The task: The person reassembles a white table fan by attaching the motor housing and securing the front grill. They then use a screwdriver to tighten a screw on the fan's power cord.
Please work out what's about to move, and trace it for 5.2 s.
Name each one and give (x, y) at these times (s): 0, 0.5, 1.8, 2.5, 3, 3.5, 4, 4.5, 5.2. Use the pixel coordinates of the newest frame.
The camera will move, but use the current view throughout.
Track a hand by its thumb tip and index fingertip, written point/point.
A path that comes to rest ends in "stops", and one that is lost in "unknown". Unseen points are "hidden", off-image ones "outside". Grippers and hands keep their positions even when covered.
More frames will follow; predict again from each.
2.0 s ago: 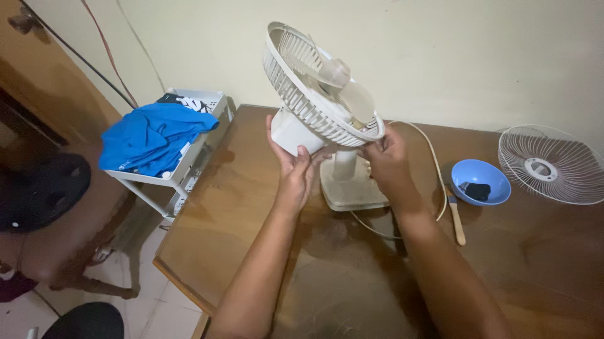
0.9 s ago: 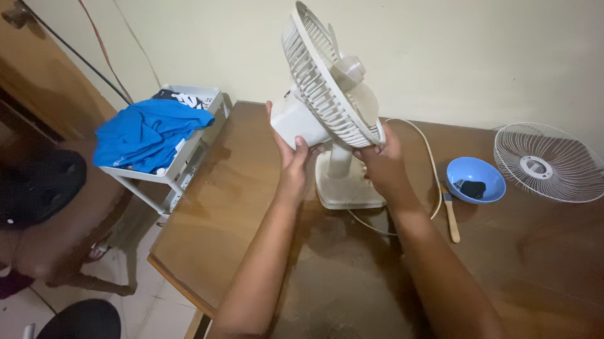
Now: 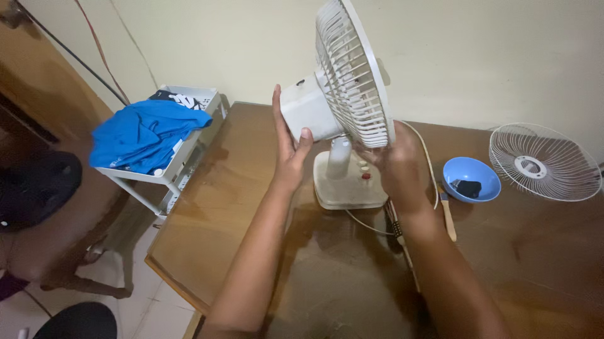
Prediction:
white table fan: (342, 111) (348, 112) (379, 109) (380, 113) (373, 106) (373, 106) (360, 108) (362, 107) (368, 112)
left hand: (311, 125)/(276, 87) (318, 121)/(284, 77) (337, 150)/(332, 122) (335, 153)/(331, 123) (335, 149)/(325, 124) (337, 151)/(328, 127) (336, 151)/(325, 131) (329, 138)/(297, 109) (341, 122)/(304, 94)
right hand: (388, 127)/(368, 118) (358, 144)/(379, 106) (374, 136)/(383, 112) (376, 143)/(386, 112) (371, 142)/(374, 124) (368, 141)/(372, 124) (360, 142)/(364, 120) (363, 140)/(368, 117) (371, 147)/(377, 125)

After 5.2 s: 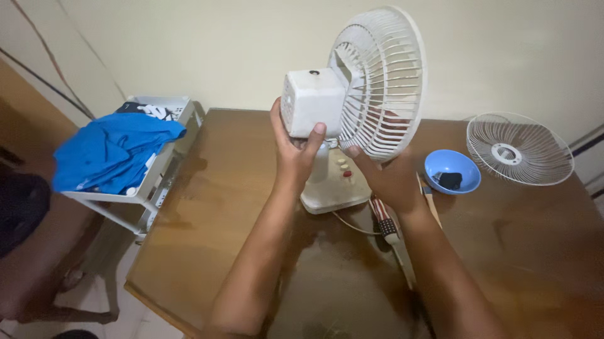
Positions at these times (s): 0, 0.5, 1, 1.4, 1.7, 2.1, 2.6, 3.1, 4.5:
small metal screw: hidden hidden hidden hidden hidden hidden (435, 147) (355, 180) (328, 151)
right hand: (352, 149)/(357, 126) (445, 139)/(443, 141) (451, 178)/(445, 172) (447, 174)/(445, 171) (447, 176)/(440, 172) (451, 178)/(442, 171) (438, 152)/(439, 143) (364, 186)/(363, 181) (332, 157)/(331, 152)

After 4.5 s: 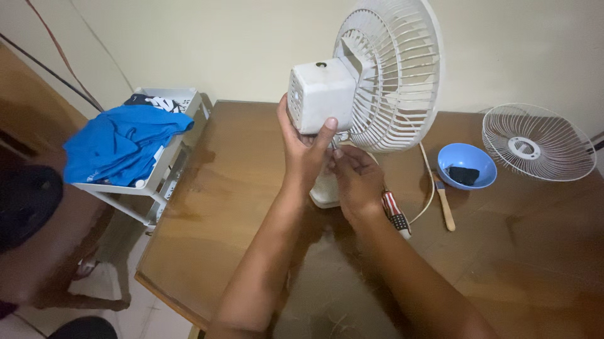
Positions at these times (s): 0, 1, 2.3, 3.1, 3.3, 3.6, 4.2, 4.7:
white table fan: (359, 104) (357, 103) (364, 105) stops
small metal screw: (334, 147) hidden (347, 150) (350, 146) hidden hidden hidden hidden
left hand: (331, 119)/(289, 92) (329, 123)/(290, 95) (335, 124)/(295, 92) (330, 121)/(297, 85) (332, 121)/(300, 88) (332, 123)/(302, 91) (333, 125)/(306, 93) (332, 125)/(300, 91)
right hand: (339, 154)/(337, 148) (334, 148)/(331, 136) (335, 139)/(339, 128) (336, 141)/(341, 132) (331, 145)/(329, 131) (334, 145)/(325, 136) (330, 148)/(323, 141) (335, 142)/(323, 140)

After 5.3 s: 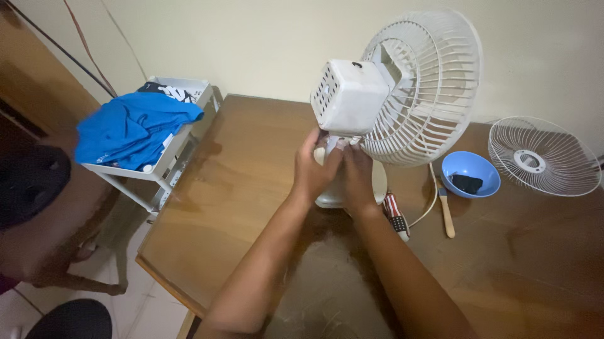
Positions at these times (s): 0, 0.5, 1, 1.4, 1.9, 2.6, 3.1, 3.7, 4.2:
white table fan: (385, 107) (390, 112) (388, 115) (386, 114) (377, 115) (371, 120) (370, 115) (376, 110) (380, 112)
screwdriver with American flag handle: (392, 207) (392, 207) (392, 207) (392, 207) (392, 207) (393, 211) (408, 196) (458, 177) (440, 175)
left hand: (341, 144)/(335, 129) (344, 145)/(334, 129) (339, 148)/(333, 133) (339, 148)/(330, 132) (336, 147)/(322, 131) (334, 148)/(328, 131) (333, 143)/(318, 121) (338, 143)/(328, 126) (343, 153)/(322, 125)
right hand: (347, 145)/(336, 139) (345, 159)/(340, 147) (342, 174)/(343, 155) (350, 187)/(352, 170) (416, 186)/(421, 181) (383, 229)/(395, 200) (404, 206)/(412, 188) (458, 197)/(473, 180) (450, 188)/(436, 182)

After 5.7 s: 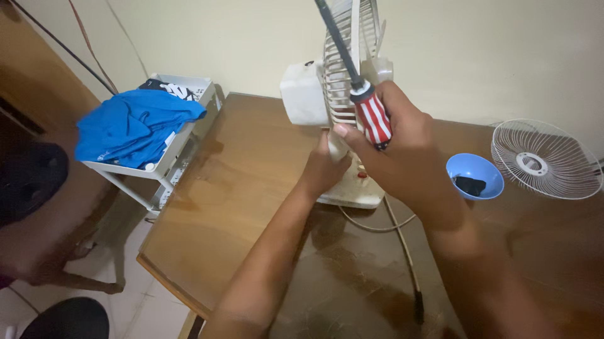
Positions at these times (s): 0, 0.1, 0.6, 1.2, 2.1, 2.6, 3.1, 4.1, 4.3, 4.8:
white table fan: (340, 102) (340, 102) (344, 103) (341, 108) (341, 117) (334, 117) (332, 119) (324, 120) (324, 120) (355, 129)
screwdriver with American flag handle: (366, 102) (375, 103) (449, 107) (425, 146) (417, 167) (413, 169) (411, 180) (430, 174) (435, 169) (426, 163)
left hand: (348, 154)/(337, 128) (347, 154)/(337, 125) (350, 155)/(335, 126) (354, 159)/(353, 140) (343, 166)/(348, 148) (345, 161)/(345, 148) (344, 162)/(344, 153) (341, 164)/(340, 154) (342, 164)/(343, 158) (352, 176)/(353, 166)
right hand: (338, 127)/(358, 111) (345, 124)/(362, 111) (418, 117)/(423, 125) (404, 150)/(404, 156) (403, 176)/(403, 176) (401, 176)/(411, 176) (397, 199)/(406, 186) (412, 186)/(423, 181) (414, 179)/(428, 175) (407, 172)/(422, 177)

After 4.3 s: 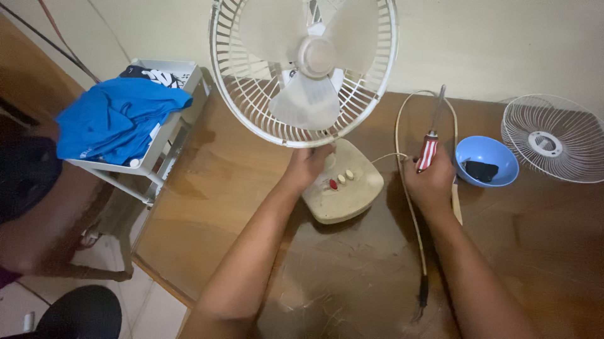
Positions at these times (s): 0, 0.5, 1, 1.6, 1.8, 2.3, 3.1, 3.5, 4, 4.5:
white table fan: (311, 98) (345, 107) (339, 101) (326, 97) (335, 99) (353, 109) (350, 107) (342, 101) (340, 108) (340, 118)
screwdriver with American flag handle: (429, 148) (421, 141) (424, 126) (417, 103) (407, 97) (418, 110) (419, 143) (426, 153) (421, 164) (414, 188)
left hand: (331, 145)/(333, 139) (342, 157)/(343, 146) (345, 155)/(347, 142) (343, 152)/(346, 146) (345, 155)/(348, 145) (349, 161)/(350, 147) (347, 157)/(348, 146) (333, 163)/(327, 145) (337, 181)/(331, 165) (393, 229)/(387, 222)
right hand: (408, 159)/(422, 155) (400, 152)/(416, 156) (398, 133)/(399, 132) (391, 111)/(394, 108) (392, 101)/(388, 99) (393, 107)/(397, 99) (400, 142)/(406, 153) (409, 153)/(414, 154) (407, 166)/(421, 164) (414, 199)/(424, 193)

